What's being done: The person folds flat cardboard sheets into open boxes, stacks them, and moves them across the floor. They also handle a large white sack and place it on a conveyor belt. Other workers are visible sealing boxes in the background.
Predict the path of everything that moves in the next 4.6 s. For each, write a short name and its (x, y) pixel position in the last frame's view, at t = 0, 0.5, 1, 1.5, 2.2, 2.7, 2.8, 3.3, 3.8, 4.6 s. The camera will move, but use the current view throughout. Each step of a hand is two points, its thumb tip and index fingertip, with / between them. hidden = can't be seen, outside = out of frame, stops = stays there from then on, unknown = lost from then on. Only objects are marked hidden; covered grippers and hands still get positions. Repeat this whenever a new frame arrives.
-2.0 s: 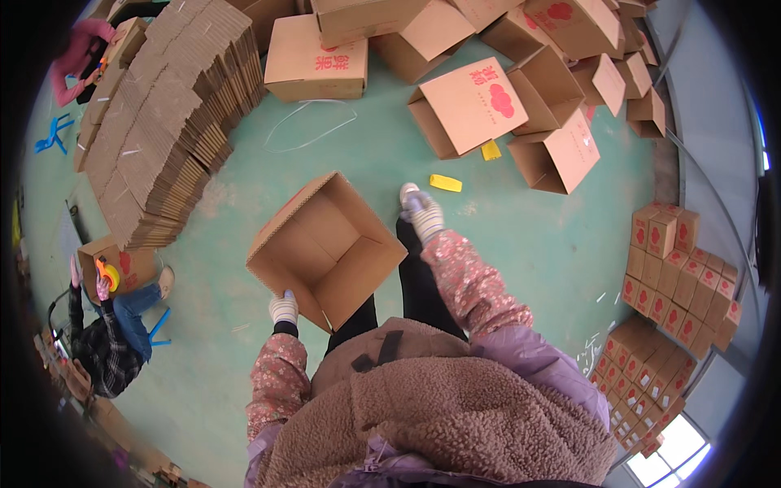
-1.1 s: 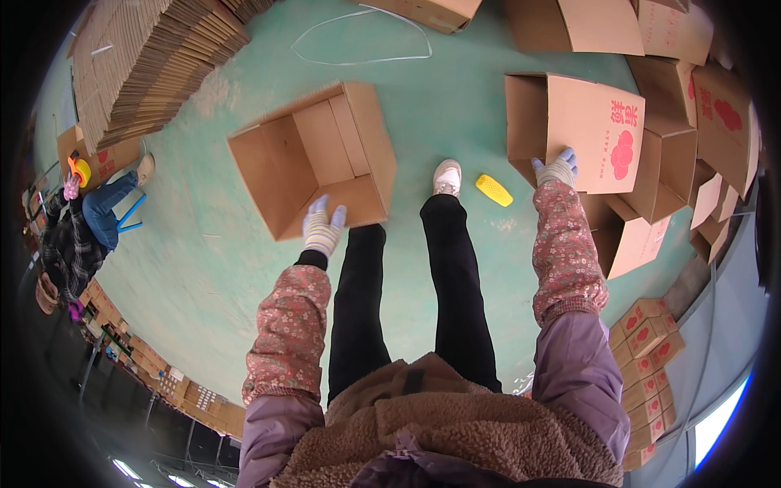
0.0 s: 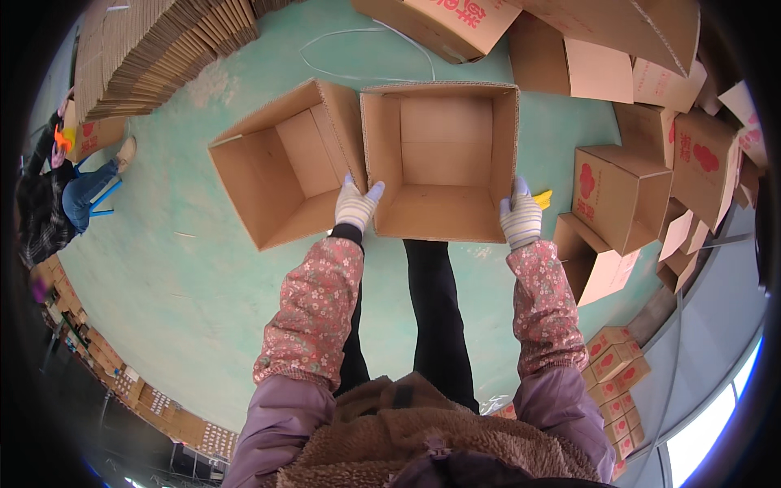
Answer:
open cardboard box with red print: (288, 162) (222, 172) (213, 203) (218, 211) stops
open cardboard box with red print: (439, 161) (351, 180) (320, 188) (332, 188) stops
open cardboard box with red print: (616, 29) (616, 29) (616, 29) (616, 29) (611, 2) outside (347, 9) outside (234, 19) (242, 75)
left hand: (381, 186)/(348, 173) (292, 196)/(284, 185) (286, 229)/(278, 225) (266, 272)/(258, 258) (347, 284)/(343, 266) (340, 271)/(331, 254) (333, 283)/(326, 268) (345, 286)/(338, 271) (342, 310)/(338, 297) (314, 313)/(313, 301)
right hand: (507, 199)/(516, 178) (418, 204)/(429, 186) (380, 184)/(392, 177) (418, 194)/(437, 163) (564, 74)/(569, 61) (436, 63)/(431, 29) (363, 69)/(357, 40) (213, 55)/(224, 20) (153, 133)/(155, 104) (181, 136)/(183, 112)

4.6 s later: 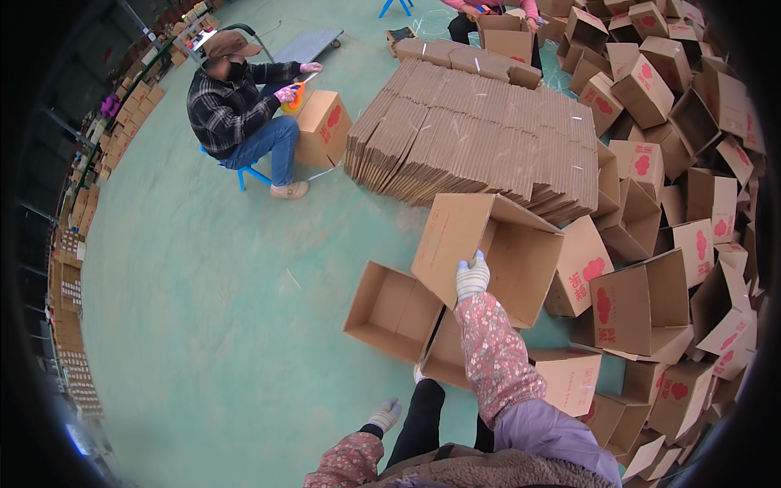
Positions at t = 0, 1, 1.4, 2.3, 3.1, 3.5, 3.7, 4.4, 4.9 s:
open cardboard box with red print: (390, 312) (390, 312) (390, 312) (390, 312) (401, 302) (392, 304) (393, 300) (377, 314) (316, 367)
open cardboard box with red print: (448, 353) (467, 345) (471, 343) (475, 342) (469, 348) (461, 354) (465, 343) (457, 353) (407, 372)
open cardboard box with red print: (488, 256) (465, 240) (465, 240) (465, 240) (465, 240) (465, 240) (465, 240) (444, 253) (358, 291)
left hand: (400, 405)/(395, 398) (410, 399)/(404, 393) (418, 400)/(413, 393) (392, 407)/(387, 402) (438, 335)/(425, 306) (441, 328)/(422, 306) (444, 309)/(424, 283) (432, 303)/(431, 293) (356, 342)/(354, 333)
right hand: (462, 259)/(469, 249) (497, 352)/(497, 351) (503, 357)/(502, 355) (469, 371)/(470, 370) (489, 394)/(502, 392) (483, 391)/(487, 390) (490, 380)/(492, 380) (480, 388)/(485, 386) (447, 405)/(454, 400)

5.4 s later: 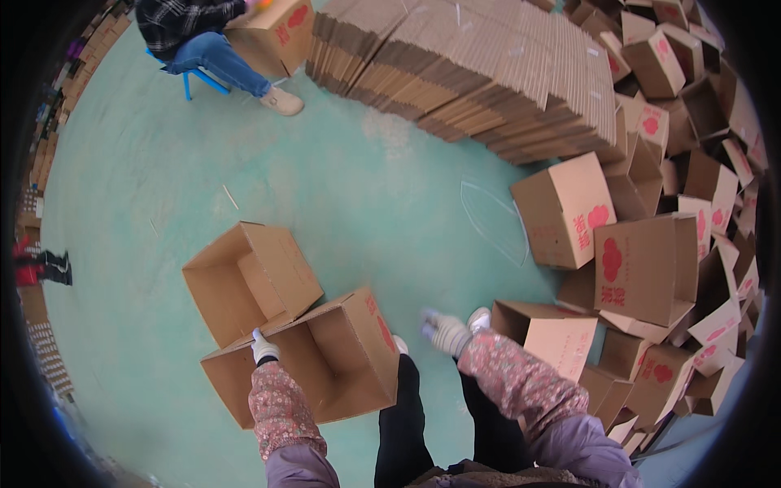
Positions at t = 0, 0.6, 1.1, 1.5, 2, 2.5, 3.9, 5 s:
open cardboard box with red print: (549, 340) (549, 340) (549, 340) (550, 351) (549, 347) (541, 346) (424, 261) (424, 261)
open cardboard box with red print: (646, 267) (646, 267) (646, 267) (646, 267) (646, 267) (646, 267) (654, 263) (562, 245)
left hand: (271, 346)/(255, 331) (305, 394)/(289, 379) (311, 414)/(306, 405) (365, 438)/(360, 424) (426, 468)/(424, 455) (400, 464)/(400, 456) (461, 402)/(455, 393) (414, 423)/(410, 415)
right hand: (424, 330)/(423, 313) outside (511, 361)/(513, 347) (525, 382)/(531, 373) (512, 367)/(539, 354) (511, 356)/(536, 343) (646, 269)/(660, 249) (514, 262)/(518, 256)

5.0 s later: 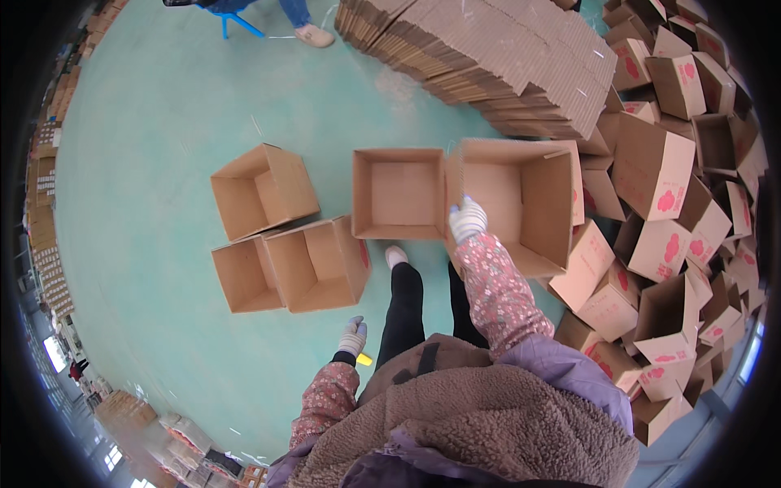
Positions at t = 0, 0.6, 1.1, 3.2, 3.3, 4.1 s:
open cardboard box with red print: (399, 194) (372, 180) (383, 185) hidden hidden hidden
open cardboard box with red print: (510, 207) (465, 150) (446, 140) hidden hidden hidden
open cardboard box with red print: (576, 183) (576, 183) (562, 160) (578, 317) (577, 320) (565, 385)
left hand: (363, 325)/(362, 319) (373, 332)/(372, 325) (421, 343)/(419, 332) outside outside (614, 107)/outside
right hand: (455, 207)/(462, 204) (426, 178)/(430, 173) (518, 173)/(526, 162) (649, 379)/(639, 324) (649, 378)/(639, 322) (649, 362)/(625, 320)

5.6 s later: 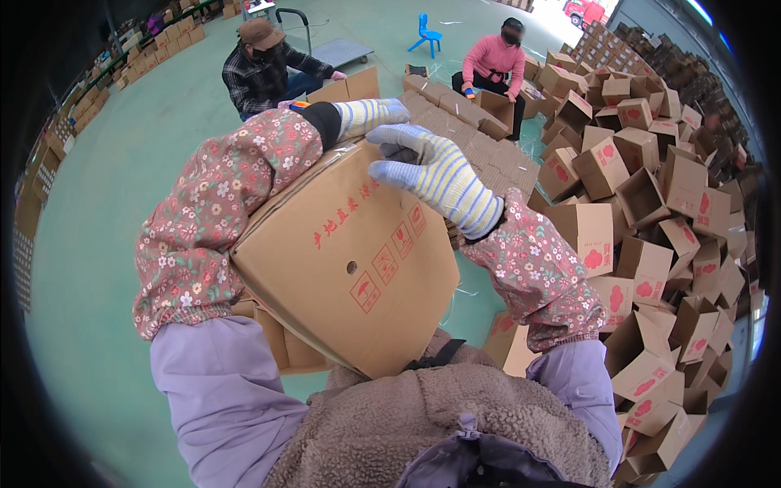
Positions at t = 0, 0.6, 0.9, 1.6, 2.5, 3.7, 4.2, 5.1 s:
open cardboard box with red print: (350, 260) (347, 256) (353, 252) (347, 252) (348, 251) (360, 249) (369, 239) (367, 237)
left hand: (407, 117)/(410, 126) (395, 125)/(406, 130) (399, 125)/(408, 128) (390, 127)/(400, 128) (397, 126)/(405, 129) (415, 121)/(421, 131) (394, 124)/(401, 131) (329, 65)/(337, 64)
right hand: (377, 175)/(377, 149) (359, 149)/(358, 150) (368, 146)/(370, 151) (360, 172)/(364, 172) (389, 191)/(386, 184) (383, 129)/(356, 155) (367, 229)/(357, 259) (443, 293)/(425, 272)

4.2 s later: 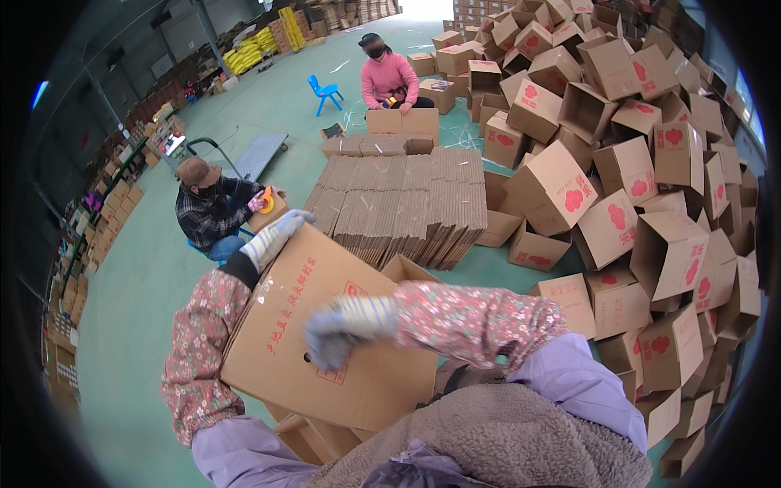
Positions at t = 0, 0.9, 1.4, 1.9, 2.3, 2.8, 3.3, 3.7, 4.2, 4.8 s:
open cardboard box with red print: (330, 327) (321, 330) (388, 320) (502, 333) (522, 333) (512, 349) (508, 353) (504, 361) (492, 359) (505, 371)
left hand: (301, 220)/(313, 220) (212, 221)/(227, 205) (297, 298)/(303, 305) (453, 395)/(448, 389) (396, 425)/(390, 426) (415, 439)/(411, 439) (402, 445)/(398, 445) (388, 470)/(386, 471) (400, 481)/(391, 480) (335, 485)/(325, 481)
right hand: (316, 325)/(323, 350) (417, 337)/(398, 325) (465, 291)/(452, 282) (516, 303)/(515, 303) (508, 322)/(511, 322) (496, 336)/(501, 337) (515, 342)/(518, 337) (507, 333)/(513, 334) (499, 336)/(502, 337) (502, 348)/(509, 354)

